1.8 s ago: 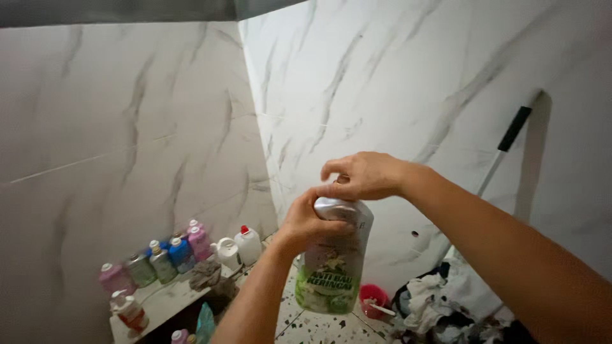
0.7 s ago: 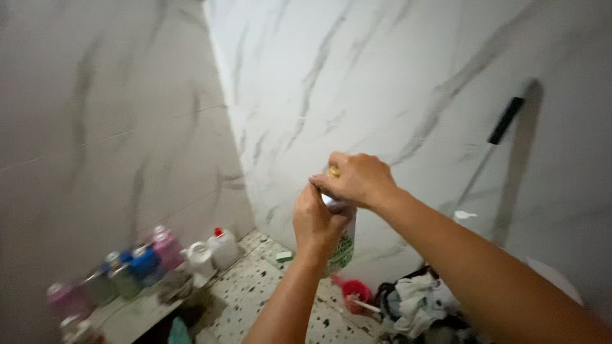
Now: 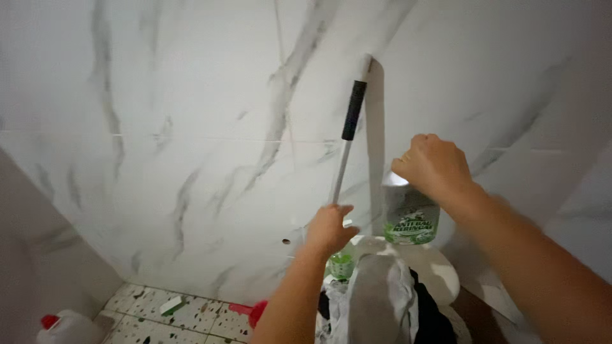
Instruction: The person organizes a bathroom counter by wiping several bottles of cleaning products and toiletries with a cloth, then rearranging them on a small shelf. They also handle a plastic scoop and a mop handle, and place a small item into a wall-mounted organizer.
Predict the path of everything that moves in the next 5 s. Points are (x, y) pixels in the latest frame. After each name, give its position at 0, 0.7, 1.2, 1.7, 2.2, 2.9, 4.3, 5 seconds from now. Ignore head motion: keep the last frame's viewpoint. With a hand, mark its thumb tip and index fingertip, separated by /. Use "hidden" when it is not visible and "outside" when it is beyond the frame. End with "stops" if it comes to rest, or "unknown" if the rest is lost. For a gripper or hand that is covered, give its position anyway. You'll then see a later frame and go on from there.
silver bottle with gold cap and green label: (411, 210) (421, 247) (420, 257) (404, 258) (404, 258) (389, 255) hidden hidden
clear pump bottle of green soap: (340, 259) (353, 258) (343, 238) (203, 255) (101, 280) (299, 262) (70, 299) outside
left hand: (359, 230)/(350, 206) (344, 237)/(347, 229) (330, 196)/(340, 188) (226, 165)/(227, 174) (164, 185)/(170, 204) (326, 199)/(323, 189) (88, 208)/(93, 227) outside
right hand: (400, 164)/(419, 159) (418, 218)/(440, 213) (401, 222)/(424, 206) (225, 259)/(234, 193) (168, 284)/(172, 223) (382, 215)/(392, 195) (112, 314)/(130, 248) outside

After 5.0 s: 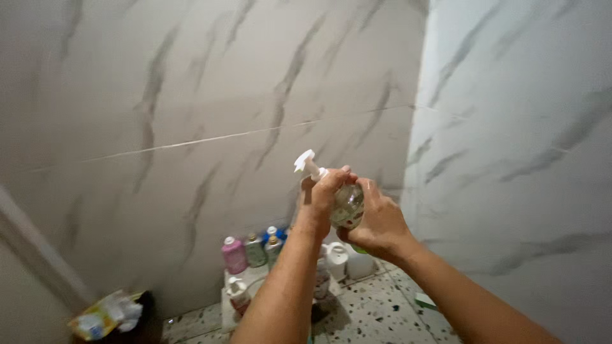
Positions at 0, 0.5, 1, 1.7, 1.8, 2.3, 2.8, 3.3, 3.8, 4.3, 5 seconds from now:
clear pump bottle of green soap: (346, 207) (273, 202) (252, 217) (257, 290) (255, 291) (254, 292) (250, 295) stops
gray-brown cloth: (311, 275) (311, 275) (311, 275) (311, 275) (311, 275) (311, 275) (315, 277) (287, 278) (325, 273) (288, 283) (295, 276)
left hand: (344, 169)/(348, 175) (273, 161)/(268, 163) (253, 205)/(247, 207) (248, 291)/(245, 289) (246, 296)/(244, 293) (261, 301)/(260, 301) (291, 298)/(289, 289) (290, 299)/(289, 291) (290, 299)/(288, 291) (284, 301)/(279, 298) (283, 270)/(293, 273)
right hand: (341, 233)/(356, 184) (274, 217)/(267, 183) (252, 225)/(245, 201) (255, 295)/(254, 275) (254, 296)/(253, 277) (266, 294)/(264, 273) (313, 268)/(303, 263) (290, 281)/(282, 275) (323, 261)/(318, 258) (292, 284)/(287, 275) (300, 272)/(295, 270)

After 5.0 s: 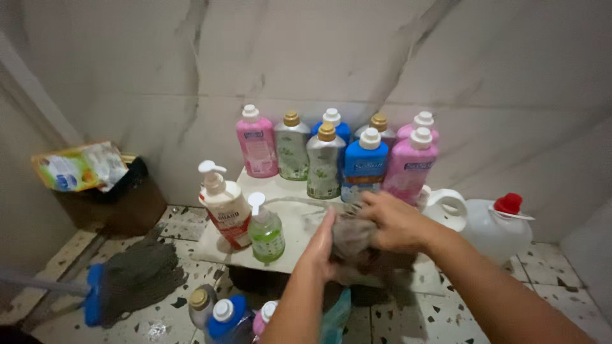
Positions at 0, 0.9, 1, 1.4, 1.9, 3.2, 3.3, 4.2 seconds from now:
gray-brown cloth: (358, 239) hidden hidden hidden hidden hidden outside (314, 222)
right hand: (377, 242)/(364, 232) outside unknown

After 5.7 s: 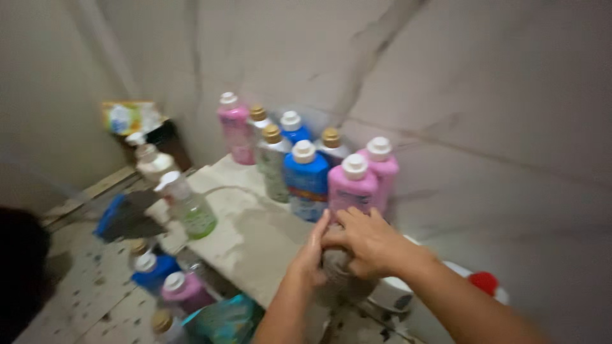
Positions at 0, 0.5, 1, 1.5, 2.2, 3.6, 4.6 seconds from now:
gray-brown cloth: (339, 260) (408, 228) (400, 242) (410, 249) stops
teal refill pouch: (223, 322) (223, 322) (223, 322) (223, 322) outside (331, 225) (348, 222)
left hand: (328, 216)/(354, 230) (389, 220)/(388, 223) (369, 236)/(366, 245) (213, 277)/(213, 275) (209, 324)/(210, 318) (301, 193)/(308, 184) (221, 191)/(224, 191)
right hand: (354, 266)/(328, 250) (413, 220)/(418, 204) (391, 237)/(405, 223) (265, 268)/(276, 261) (220, 325)/(206, 300) (336, 206)/(343, 195) (229, 200)/(232, 181)

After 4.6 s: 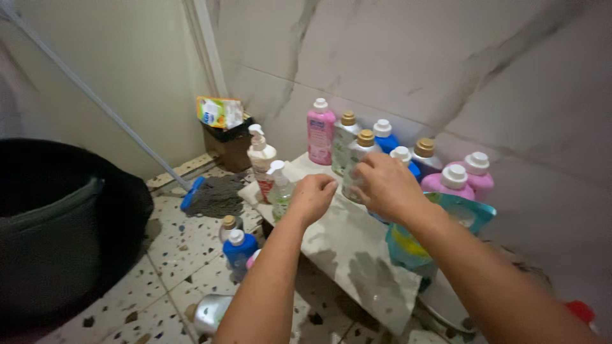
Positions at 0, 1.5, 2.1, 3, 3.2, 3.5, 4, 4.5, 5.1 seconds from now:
pink bottle with white cap: (253, 260) (278, 272) (272, 282) (268, 283) (263, 268) (285, 220) (357, 217) (370, 213) (370, 208)
left hand: (336, 184)/(335, 185) (276, 270)/(278, 249) (269, 269)/(270, 258) (275, 278)/(265, 260) (265, 262)/(261, 238) (285, 205)/(286, 175) (370, 175)/(352, 170) (389, 176)/(372, 165) (357, 162)/(358, 174)
right hand: (354, 192)/(358, 176) (291, 249)/(292, 243) (292, 251)/(295, 247) (280, 276)/(281, 266) (273, 269)/(274, 243) (283, 218)/(282, 190) (341, 207)/(362, 185) (362, 200)/(378, 183) (367, 183)/(371, 165)

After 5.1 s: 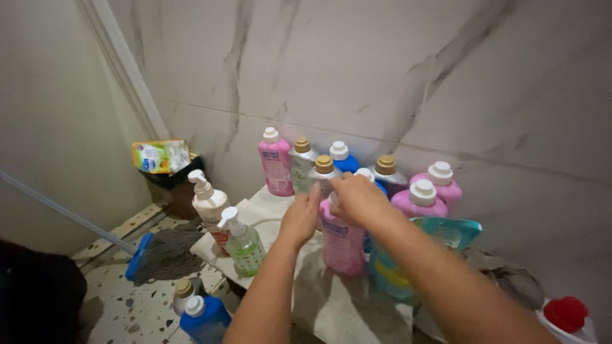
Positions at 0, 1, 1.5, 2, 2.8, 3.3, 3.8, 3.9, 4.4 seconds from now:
pink bottle with white cap: (343, 237) (350, 224) stops
blue bottle with white cap: (205, 321) (205, 321) (215, 314) (211, 322) (293, 253) (303, 232) (302, 224) (301, 222) (295, 214)
left hand: (319, 187)/(324, 199) (291, 246)/(290, 254) (206, 306)/(213, 285) (215, 301)/(218, 278) (308, 204)/(291, 201) (304, 184)/(289, 179) (310, 183)/(298, 178) (307, 182)/(297, 176) (241, 203)/(240, 207)
right hand: (334, 210)/(335, 187) (275, 219)/(278, 211) (235, 300)/(236, 297) (231, 311)/(226, 279) (284, 245)/(284, 218) (299, 223)/(301, 193) (317, 214)/(320, 196) (317, 209)/(318, 191) (243, 224)/(243, 224)

